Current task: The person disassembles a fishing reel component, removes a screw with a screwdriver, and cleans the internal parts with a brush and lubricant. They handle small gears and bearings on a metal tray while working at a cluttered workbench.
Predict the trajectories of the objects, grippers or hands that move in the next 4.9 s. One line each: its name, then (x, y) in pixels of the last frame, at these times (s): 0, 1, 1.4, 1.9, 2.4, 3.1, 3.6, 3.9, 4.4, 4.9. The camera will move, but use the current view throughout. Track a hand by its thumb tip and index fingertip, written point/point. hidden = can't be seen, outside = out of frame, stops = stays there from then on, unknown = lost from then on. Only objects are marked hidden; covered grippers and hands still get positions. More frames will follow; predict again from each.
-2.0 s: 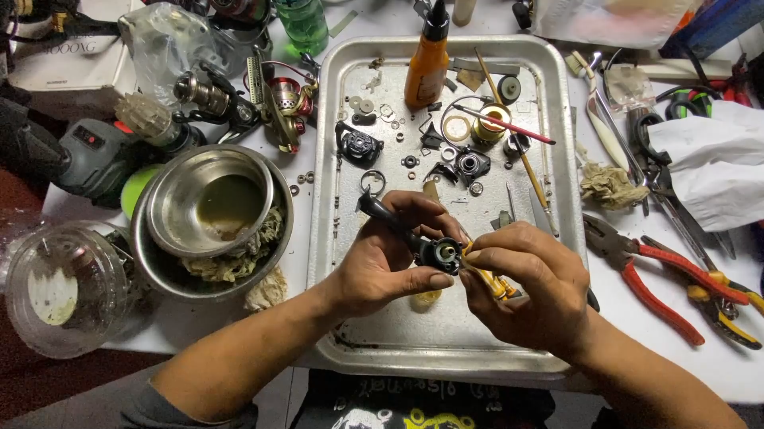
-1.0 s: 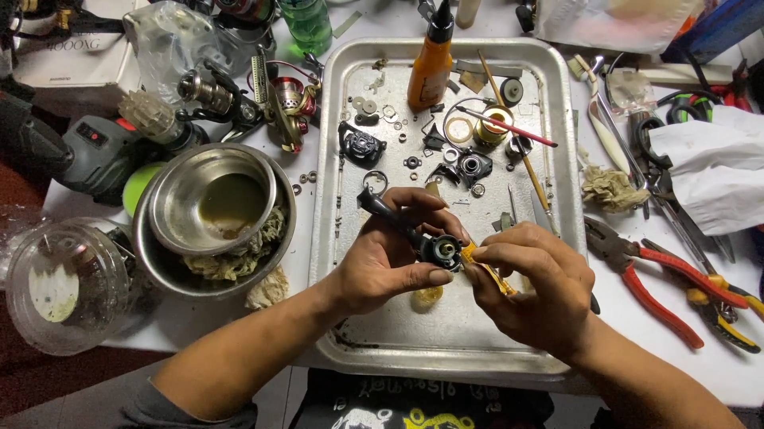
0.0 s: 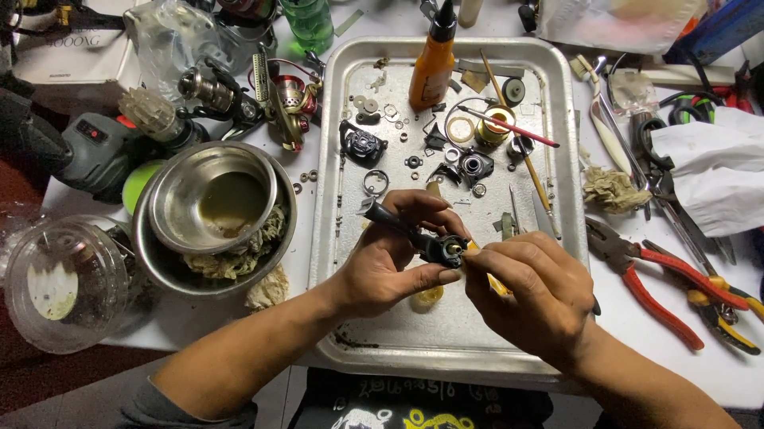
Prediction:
black fishing reel body: (437, 247) (432, 250) (431, 252) (431, 254) (429, 255) (432, 254) (436, 264) (442, 267) (459, 246) (464, 242)
left hand: (453, 274)/(442, 207) (444, 275)/(436, 195) (443, 276)/(435, 198) (442, 276)/(432, 210) (440, 274)/(422, 221) (442, 280)/(432, 208) (438, 300)/(465, 211) (440, 293)/(473, 221) (450, 270)/(445, 230) (448, 263)/(452, 237)
right hand: (466, 254)/(473, 253) (462, 264)/(464, 261) (458, 269)/(462, 263) (459, 271)/(462, 261) (457, 262)/(453, 267) (459, 277)/(457, 244) (449, 290)/(442, 252) (450, 299)/(442, 263) (473, 272)/(481, 231) (467, 265)/(468, 224)

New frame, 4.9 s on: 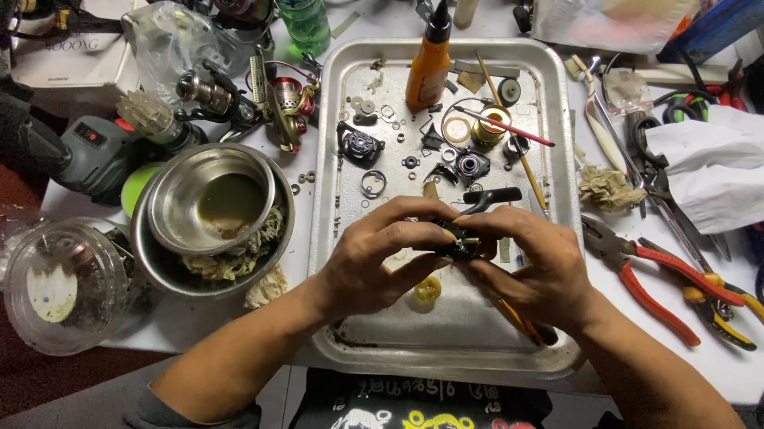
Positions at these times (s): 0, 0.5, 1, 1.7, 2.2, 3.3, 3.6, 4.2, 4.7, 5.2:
black fishing reel body: (460, 241) (438, 215) (403, 183) (372, 168) (375, 169) (383, 171) (384, 171) (387, 175) (387, 173) (400, 183)
crumpled dirty rag: (609, 189) (609, 189) (609, 189) (609, 189) (609, 189) (644, 169) (638, 174) (625, 182) stops
black and orange screwdriver: (535, 325) (535, 325) (535, 325) (535, 325) (535, 325) (535, 325) (535, 325) (535, 325) (538, 320) (535, 310)
left hand: (445, 262)/(448, 235) (431, 236)/(425, 211) (396, 210)/(379, 186) (368, 195)/(343, 172) (372, 196)/(348, 174) (379, 196)/(358, 178) (380, 197)/(358, 178) (382, 201)/(361, 182) (381, 198)/(360, 179) (393, 208)/(376, 189)
right hand: (463, 263)/(464, 223) (473, 247)/(488, 214) (552, 165)/(558, 176) (568, 164)/(576, 149) (588, 154)/(594, 158) (635, 167)/(654, 179) (572, 200)/(587, 178) (497, 256)/(512, 252) (498, 298)/(533, 299) (504, 299)/(536, 295)

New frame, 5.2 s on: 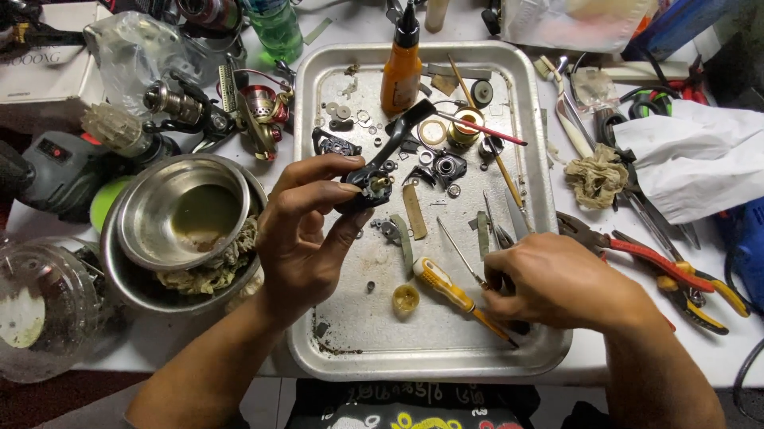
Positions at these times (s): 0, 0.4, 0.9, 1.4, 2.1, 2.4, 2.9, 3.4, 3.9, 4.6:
black fishing reel body: (370, 187) (394, 205) (366, 189) (362, 186) (356, 182) (364, 187) (358, 180) (383, 201) stops
crumpled dirty rag: (596, 178) (596, 178) (596, 178) (596, 178) (595, 150) (584, 153) (379, 251) (363, 288) (364, 303) (362, 299)
left hand: (365, 212)/(346, 194) (389, 228)/(376, 210) (362, 210)/(342, 192) (359, 211)/(338, 190) (355, 209)/(334, 188) (365, 215)/(344, 192) (353, 208)/(334, 179) (378, 224)/(361, 198) (380, 235)/(362, 205) (379, 228)/(363, 204)
right hand: (485, 297)/(516, 291) (490, 295)/(511, 283) (519, 223)/(501, 213) (603, 199)/(664, 198) (610, 166)/(648, 179) (608, 179)/(631, 176) (406, 276)/(425, 262) (369, 296)/(381, 289) (391, 309)/(389, 294) (383, 299)/(388, 293)

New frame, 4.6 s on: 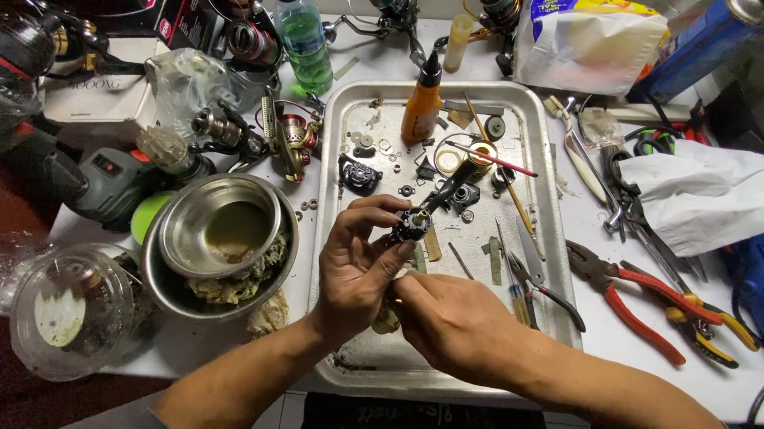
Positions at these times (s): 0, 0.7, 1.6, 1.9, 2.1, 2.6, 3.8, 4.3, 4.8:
black fishing reel body: (412, 224) (407, 222) (412, 228) (381, 199) (380, 200) (405, 221) (428, 250) (419, 252) (421, 252)
crumpled dirty rag: (388, 310) (386, 302) (394, 296) (448, 247) (570, 183) (572, 208) stops
black and orange screwdriver: hidden hidden hidden hidden hidden hidden (557, 261) (529, 282) (527, 283)
left hand: (406, 245)/(393, 222) (403, 244)/(386, 218) (410, 251)/(393, 223) (373, 227)/(353, 202) (375, 227)/(352, 202) (397, 243)/(383, 218) (426, 272)/(417, 253) (418, 276)/(415, 265) (419, 276)/(416, 265)
right hand: (403, 314)/(409, 308) (391, 307)/(402, 297) (396, 296)/(411, 301) (454, 256)/(457, 250) (584, 193)/(585, 177) (618, 221)/(664, 204) (529, 277)/(508, 241) (509, 295)/(489, 269) (505, 296)/(485, 271)

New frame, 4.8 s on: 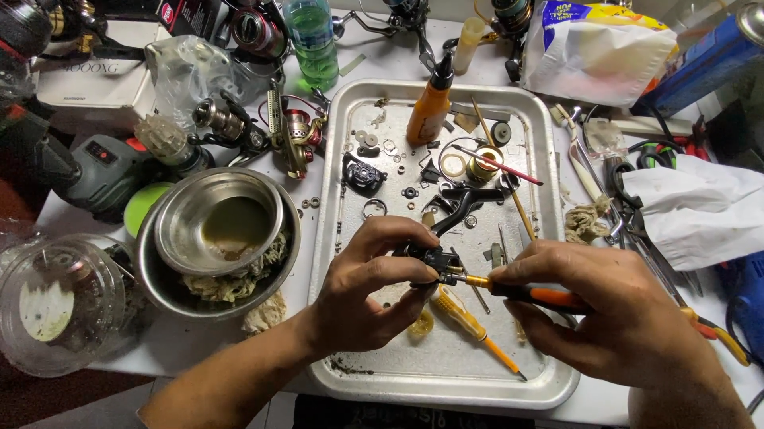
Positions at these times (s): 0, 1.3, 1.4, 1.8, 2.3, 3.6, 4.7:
left hand: (429, 284)/(429, 273) (430, 290)/(434, 279) (433, 291)/(436, 281) (436, 290)/(440, 286) (437, 292)/(442, 285) stops

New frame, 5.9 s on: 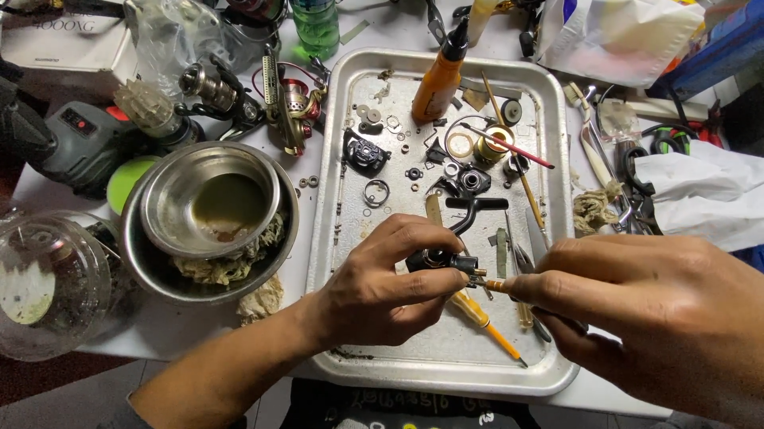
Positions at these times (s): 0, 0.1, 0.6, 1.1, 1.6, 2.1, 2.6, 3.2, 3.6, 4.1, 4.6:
black and orange screwdriver: (537, 298) (538, 303) (539, 296) (542, 297) (552, 292) (562, 278) (565, 262) (561, 254) (569, 256) (563, 259) (562, 260)
left hand: (446, 277)/(464, 281) (446, 279)/(460, 280) (445, 279)/(457, 278) (443, 276)/(455, 272) (447, 276)/(457, 271) (447, 275)/(454, 262) (449, 276)/(454, 261) (442, 273)/(449, 251) stops
right hand: (535, 307)/(505, 291) (534, 316)/(505, 296) (540, 304)/(501, 282) (540, 308)/(507, 282) (541, 298)/(510, 276) (532, 293)/(522, 271) (529, 283)/(526, 256) (544, 279)/(515, 239) (533, 269)/(535, 236) (528, 271)/(526, 244) (527, 271)/(526, 244)

